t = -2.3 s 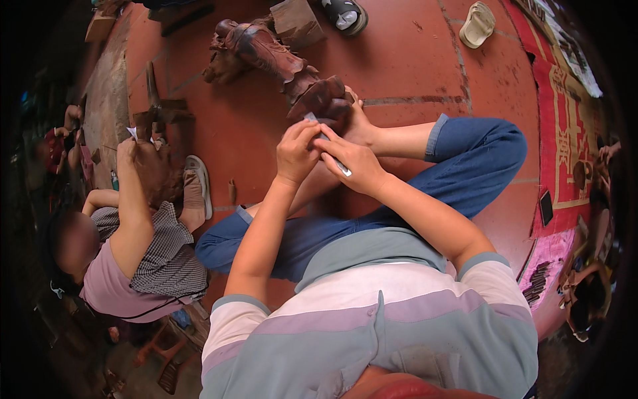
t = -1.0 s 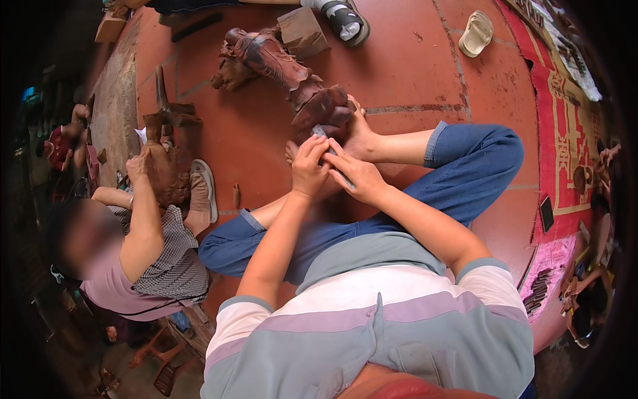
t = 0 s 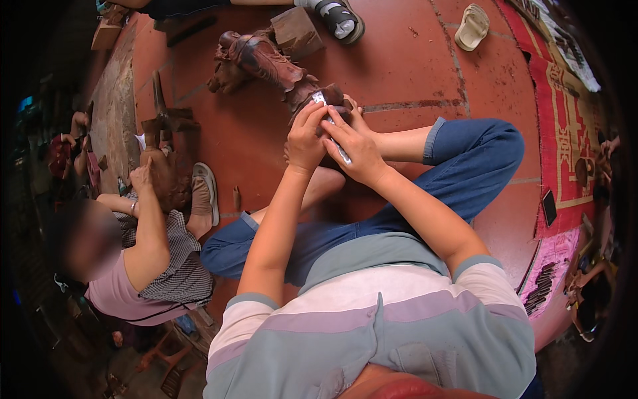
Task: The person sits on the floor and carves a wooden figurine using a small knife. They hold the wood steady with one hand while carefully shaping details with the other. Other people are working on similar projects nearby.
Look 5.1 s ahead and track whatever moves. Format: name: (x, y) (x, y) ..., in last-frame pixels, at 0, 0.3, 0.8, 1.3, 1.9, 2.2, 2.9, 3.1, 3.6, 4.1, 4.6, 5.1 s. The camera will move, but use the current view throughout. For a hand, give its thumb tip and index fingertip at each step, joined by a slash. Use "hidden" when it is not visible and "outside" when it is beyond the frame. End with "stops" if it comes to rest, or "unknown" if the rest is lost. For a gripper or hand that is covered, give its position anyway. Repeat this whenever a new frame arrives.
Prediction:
small flat metal carving knife: (333, 129) (335, 151) (336, 144) (338, 149) (325, 143) (338, 150) (331, 140) (334, 144) (336, 140) (333, 132) (335, 126) (340, 147)
left hand: (327, 128)/(326, 112) (332, 139)/(329, 128) (333, 138)/(332, 127) (331, 142)/(331, 129) (322, 128)/(320, 118) (330, 139)/(331, 127) (327, 132)/(325, 121) (327, 135)/(327, 122) (328, 133)/(326, 118) (325, 123)/(324, 109) (328, 123)/(328, 110) (334, 144)/(334, 130)
right hand: (327, 146)/(325, 127) (330, 160)/(325, 145) (334, 161)/(329, 146) (333, 163)/(330, 149) (321, 152)/(315, 137) (331, 159)/(325, 145) (329, 156)/(322, 144) (329, 154)/(322, 140) (331, 149)/(325, 137) (331, 142)/(324, 129) (332, 142)/(327, 126) (336, 163)/(332, 147)

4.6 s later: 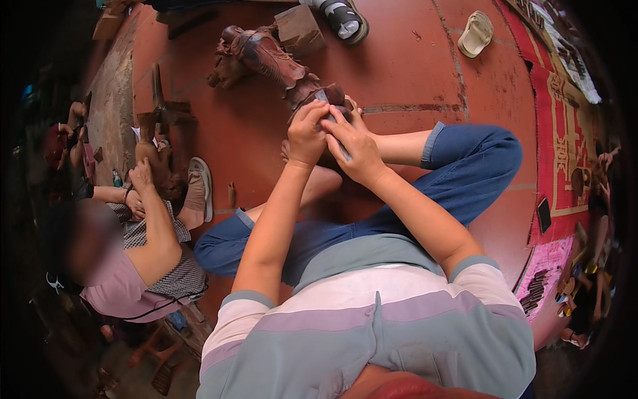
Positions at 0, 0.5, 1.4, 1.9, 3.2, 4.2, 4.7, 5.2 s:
small flat metal carving knife: (334, 127) (339, 147) (331, 129) (336, 122) (340, 141) (335, 141) (332, 123) (334, 134)
left hand: (327, 123)/(327, 110) (332, 145)/(333, 131) (327, 124)/(326, 112) (328, 117)/(329, 104) (330, 131)/(333, 119) (331, 128)/(332, 117) (329, 117)/(328, 107) (327, 124)/(328, 115)
right hand: (331, 142)/(326, 126) (333, 163)/(330, 148) (326, 144)/(323, 128) (330, 139)/(326, 124) (333, 147)/(329, 131) (328, 146)/(327, 130) (326, 137)/(324, 120) (327, 145)/(323, 127)

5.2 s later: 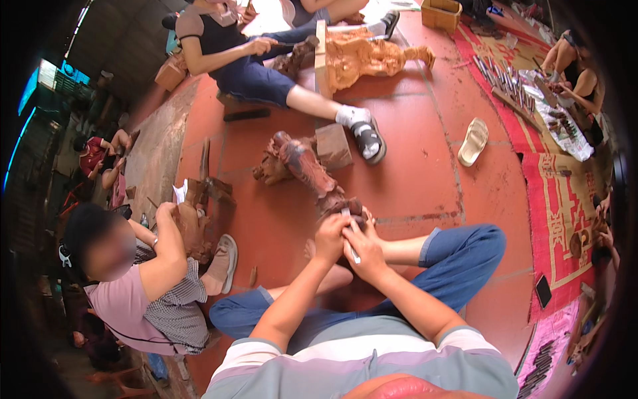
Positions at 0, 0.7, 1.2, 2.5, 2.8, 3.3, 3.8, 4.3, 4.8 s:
small flat metal carving knife: (352, 236) (348, 239) (347, 234) (360, 241) (362, 243) (364, 252) (360, 237) (357, 229) (361, 236)
left hand: (347, 228)/(349, 221) (345, 230)/(348, 221) (343, 227)/(348, 216) (351, 231)/(356, 222) (353, 238)/(357, 229) (356, 239)/(362, 234) (356, 234)/(359, 232) (356, 231)/(357, 224) (359, 239)/(361, 219)
right hand: (345, 244)/(344, 230) (342, 247)/(343, 231) (342, 246)/(342, 232) (357, 246)/(353, 235) (359, 254)/(355, 239) (363, 245)/(360, 238) (360, 235)/(359, 222) (360, 233)/(357, 221) (363, 238)/(361, 227)

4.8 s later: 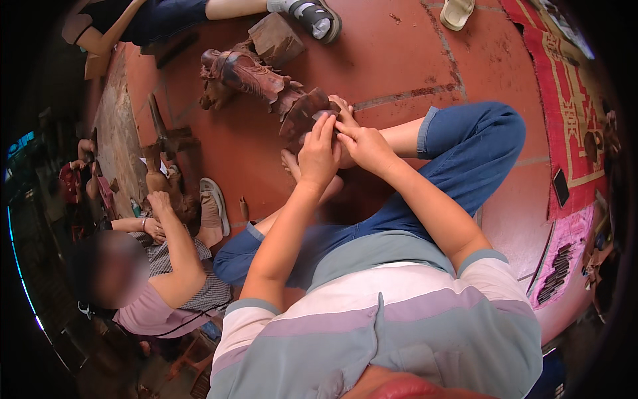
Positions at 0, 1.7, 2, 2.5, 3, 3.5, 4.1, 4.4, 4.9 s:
small flat metal carving knife: (337, 134) (326, 129) (325, 122) (330, 134) (331, 137) (336, 138) (333, 147) (328, 137) (323, 147)
left hand: (335, 137)/(330, 113) (329, 135)/(322, 112) (325, 129)/(324, 106) (328, 137)/(328, 116) (324, 137)/(323, 119) (330, 140)/(329, 123) (326, 137)/(327, 122) stops
right hand: (340, 135)/(334, 122) (330, 133)/(324, 116) (329, 134)/(326, 111) (332, 137)/(327, 117) (330, 139)/(327, 119) (336, 144)/(332, 122) (326, 145)/(333, 122) (322, 139)/(330, 112) (338, 146)/(326, 126)

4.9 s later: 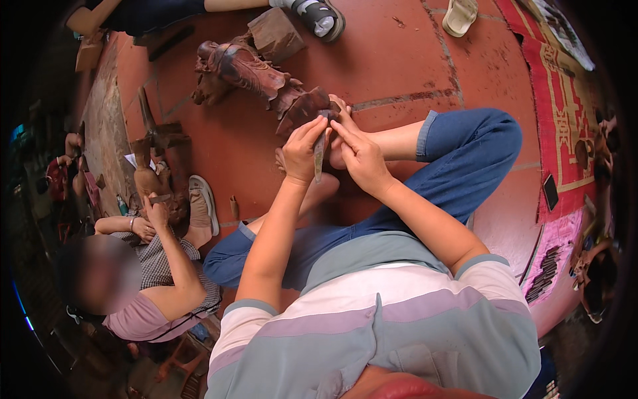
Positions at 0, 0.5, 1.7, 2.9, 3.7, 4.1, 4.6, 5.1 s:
small flat metal carving knife: (321, 148) (316, 131) (322, 134) (324, 135) (327, 145) (324, 141) (318, 129) (325, 141)
left hand: (326, 133)/(325, 120) (320, 118)/(316, 106) (322, 125)/(319, 113) (321, 127)/(318, 113) (322, 131)/(322, 119) (325, 128)/(322, 116) (318, 121)/(316, 109) (325, 130)/(323, 121)
right hand: (338, 147)/(327, 127) (291, 168)/(310, 161) (305, 160)/(318, 160) (318, 169)/(325, 167) (322, 172)/(329, 171) (312, 169)/(319, 168) (307, 162)/(315, 162) (314, 168)/(324, 169)

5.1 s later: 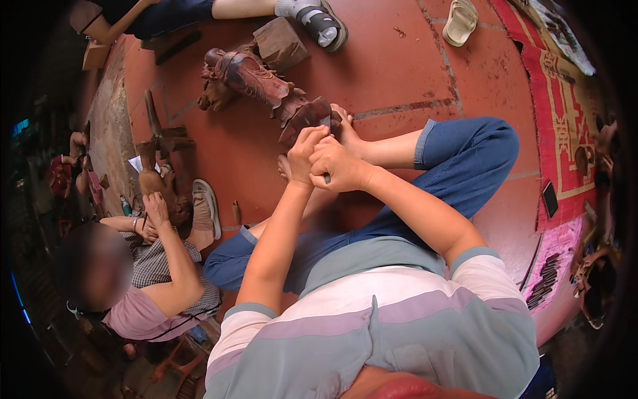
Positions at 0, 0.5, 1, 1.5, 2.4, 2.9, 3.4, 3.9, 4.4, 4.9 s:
small flat metal carving knife: (326, 150) (316, 136) (326, 151) (320, 143) (324, 150) (313, 147) (319, 143) (317, 151) (311, 143) (320, 142)
left hand: (326, 139)/(325, 130) (324, 129)/(319, 119) (327, 139)/(324, 130) (326, 133)/(323, 123) (327, 138)/(322, 130) (321, 134)/(317, 124) (320, 136)/(318, 126) (322, 142)/(315, 130) (323, 132)/(317, 119) (322, 134)/(320, 124)
right hand: (315, 176)/(325, 177) (307, 168)/(318, 168) (315, 177)/(324, 178) (312, 169)/(319, 170) (316, 180)/(322, 180) (307, 177)/(308, 176) (314, 182)/(315, 182) (311, 182)/(313, 179) (310, 177)/(312, 176) (315, 178)/(318, 174)

